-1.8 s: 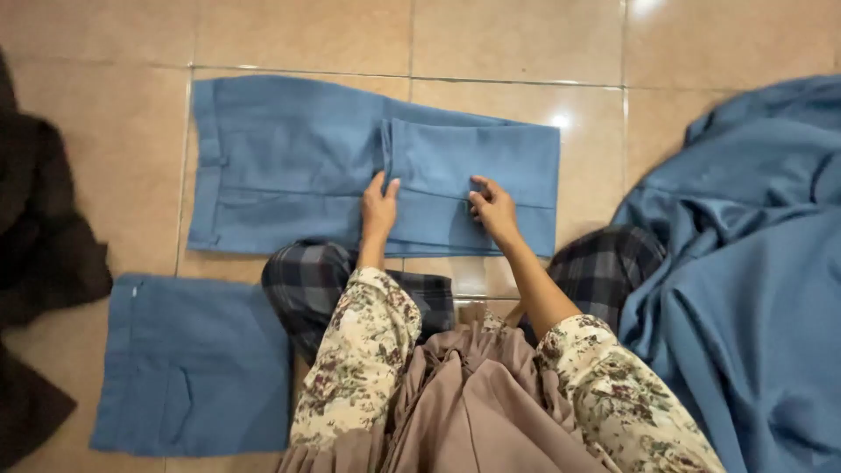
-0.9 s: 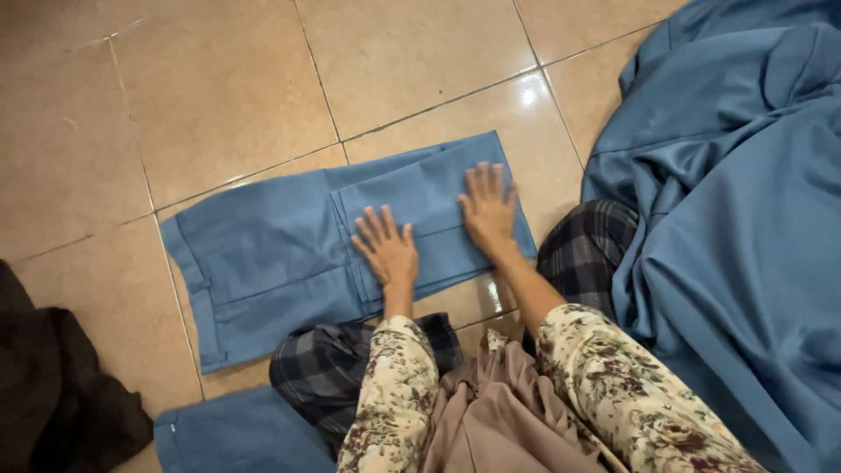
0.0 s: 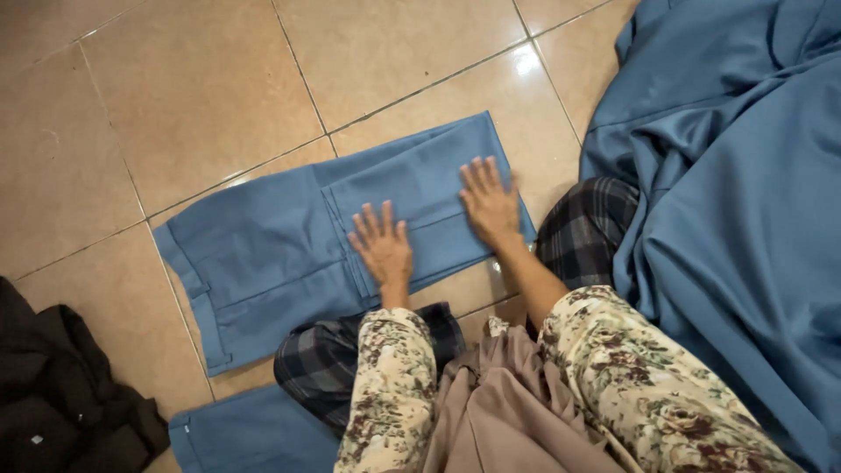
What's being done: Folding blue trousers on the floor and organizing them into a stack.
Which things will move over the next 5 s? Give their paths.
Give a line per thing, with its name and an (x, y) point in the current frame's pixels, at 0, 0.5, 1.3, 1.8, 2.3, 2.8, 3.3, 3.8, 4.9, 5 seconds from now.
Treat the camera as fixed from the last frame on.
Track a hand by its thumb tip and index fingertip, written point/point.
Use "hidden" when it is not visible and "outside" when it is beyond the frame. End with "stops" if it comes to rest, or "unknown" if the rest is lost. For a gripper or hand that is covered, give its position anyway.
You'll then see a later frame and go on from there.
blue trousers: (339, 239) (335, 237) (340, 221) (340, 229) (338, 237) (340, 221) (387, 205) (432, 194) (412, 201) (413, 203)
left hand: (404, 223)/(387, 203) (424, 238)/(413, 213) (398, 229)/(375, 209) (383, 232)/(356, 219) (393, 235)/(375, 214) (385, 249)/(356, 230) (423, 230)/(398, 209) (507, 231)/(498, 215) (353, 247)/(337, 246) (360, 254)/(341, 252)
right hand: (460, 192)/(462, 166) (437, 225)/(431, 200) (474, 191)/(484, 166) (471, 191)/(481, 165) (461, 186)/(463, 162) (491, 185)/(506, 158) (525, 150)/(521, 136) (491, 177)/(488, 162) (447, 211)/(444, 196) (453, 205)/(449, 193)

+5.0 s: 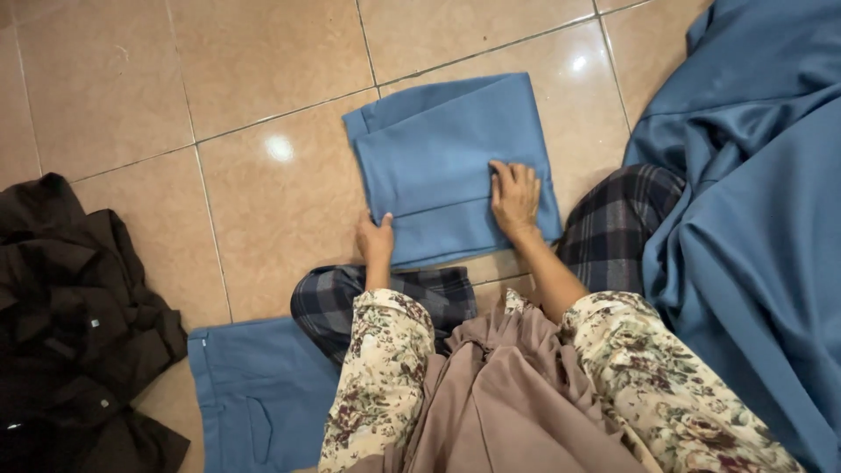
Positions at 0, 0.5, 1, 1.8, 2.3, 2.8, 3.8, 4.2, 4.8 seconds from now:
blue trousers: (451, 171) (462, 159) (455, 164) (455, 156) (453, 160) (453, 166) (436, 185) (384, 214) (414, 185)
left hand: (389, 217)/(371, 212) (437, 194)/(421, 173) (432, 196)/(412, 175) (432, 193)/(412, 170) (429, 195)/(409, 174) (426, 202)/(407, 181) (381, 221)/(361, 224) (335, 229)/(306, 236) (441, 213)/(445, 237)
right hand: (493, 177)/(491, 164) (443, 192)/(440, 168) (458, 166)/(463, 135) (449, 129)/(460, 94) (500, 147)/(517, 115) (499, 179)/(505, 150) (473, 277)/(466, 211) (449, 255)/(431, 227) (469, 215)/(479, 213)

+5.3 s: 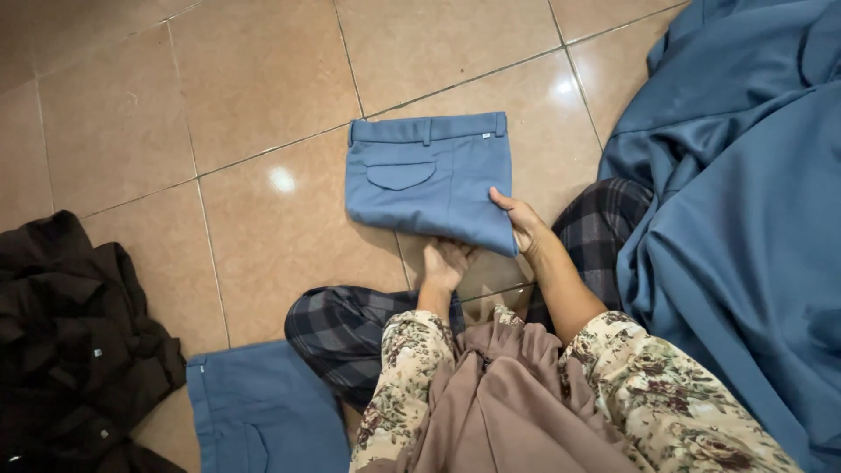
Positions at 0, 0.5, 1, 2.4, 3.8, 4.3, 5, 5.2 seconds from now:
blue trousers: (431, 180) (444, 191) (450, 196) (454, 199) (188, 407) (221, 392) (228, 392) (228, 392)
left hand: (434, 229)/(459, 221) (425, 258)/(419, 265) (475, 238)/(469, 220) (409, 214)/(399, 224) (159, 456)/(196, 457) (258, 433)/(247, 466) (236, 373)/(197, 395) (254, 316)/(214, 327)
right hand: (495, 192)/(482, 201) (507, 195)/(517, 194) (514, 197)/(527, 192) (513, 204)/(526, 198) (245, 319)/(223, 306) (280, 324)/(254, 312) (280, 302)/(262, 279) (286, 283)/(270, 257)

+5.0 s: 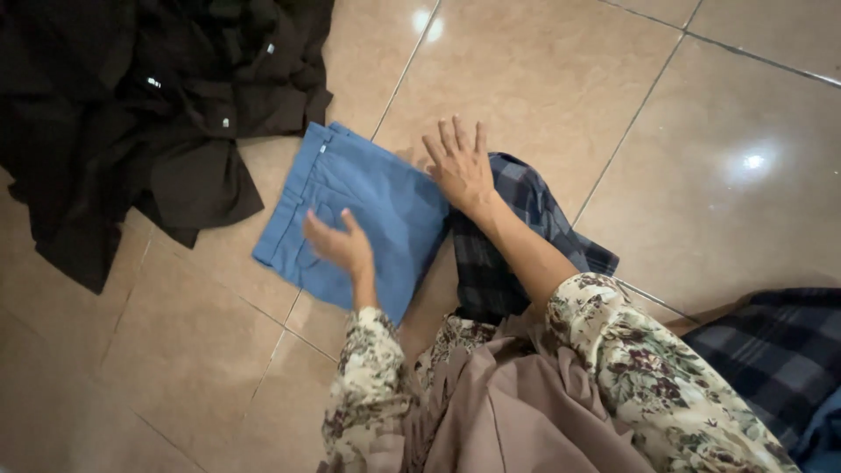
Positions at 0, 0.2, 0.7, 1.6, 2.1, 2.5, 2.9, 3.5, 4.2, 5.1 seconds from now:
blue trousers: outside outside outside outside outside (766, 399) (765, 368) (756, 352) (742, 342) (658, 243)
left hand: (347, 211)/(309, 211) (391, 168)/(353, 157) (471, 124)/(439, 101) (737, 212)/(745, 170) outside outside outside/(806, 264) outside/(810, 244) (705, 182)/(674, 175) (540, 86)/(516, 104)
right hand: (431, 169)/(427, 136) (443, 153)/(445, 118) (514, 135)/(528, 103) (767, 238)/(799, 219) outside outside (790, 347)/outside outside (659, 236)/(670, 220) (568, 241)/(588, 222)

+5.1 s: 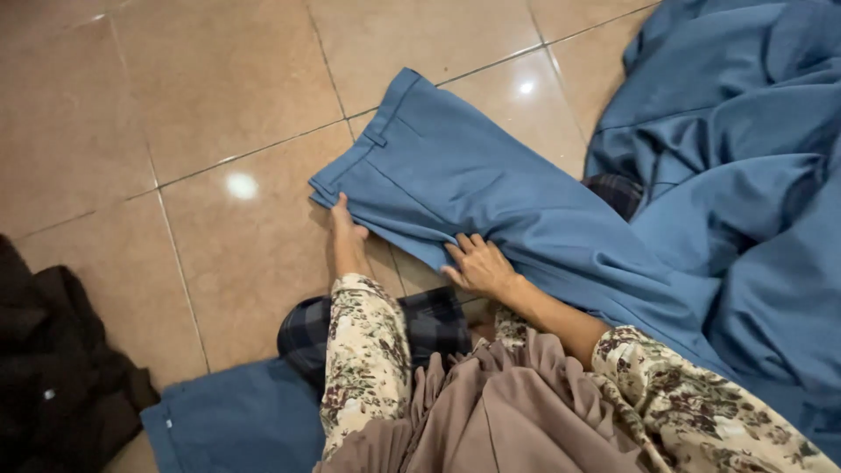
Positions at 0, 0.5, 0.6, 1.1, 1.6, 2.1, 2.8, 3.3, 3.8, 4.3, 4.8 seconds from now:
blue trousers: (526, 217) (525, 174) (517, 167) (442, 208) (453, 218) (440, 205) (346, 198) (342, 198) (343, 200) (316, 218) (307, 230)
left hand: (341, 178)/(340, 197) (365, 197)/(363, 214) (357, 196)/(365, 211) (242, 276)/(265, 285) (343, 235)/(353, 240) (350, 213)/(346, 228) (236, 271)/(250, 279) (314, 241)/(333, 250) (326, 233)/(327, 244) (224, 211)/(225, 221) (219, 233)/(220, 246)
right hand: (444, 268)/(449, 244) (460, 196)/(452, 176) (447, 183)/(435, 162) (335, 228)/(330, 224) (357, 258)/(347, 254) (468, 274)/(448, 244) (404, 209)/(370, 199) (499, 175)/(486, 165) (522, 183)/(511, 160) (509, 156)/(506, 148) (445, 190)/(440, 174)

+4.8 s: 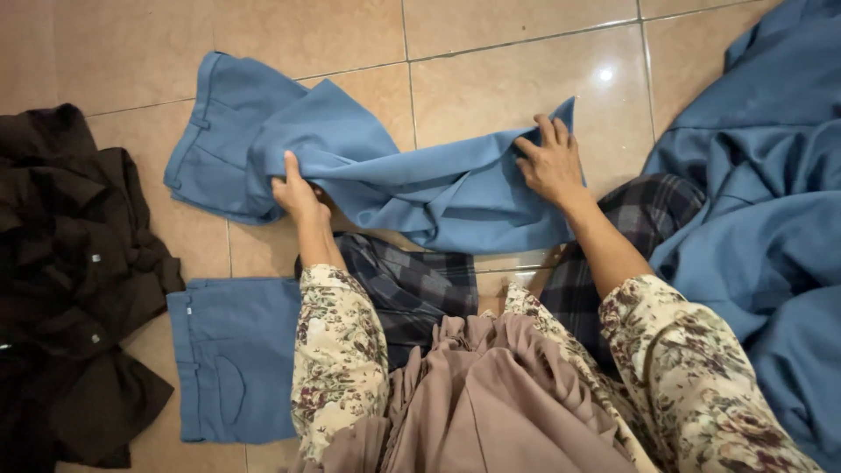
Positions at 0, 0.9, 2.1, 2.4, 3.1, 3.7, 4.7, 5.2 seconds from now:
blue trousers: (368, 168) (384, 161) (402, 166) (402, 161) (418, 162) (423, 161) (401, 169) (381, 138)
left hand: (286, 151)/(283, 164) (316, 161)/(291, 176) (391, 177)/(384, 159) (437, 185)/(428, 158) (449, 182)/(459, 167) (439, 213)/(454, 179) (385, 202)/(379, 191) (327, 132)/(324, 125)
right hand: (519, 161)/(519, 142) (612, 146)/(610, 133) (645, 144)/(625, 126) (645, 141)/(629, 123) (686, 125)/(681, 103) (686, 124)/(682, 103) (739, 87)/(742, 78) outside

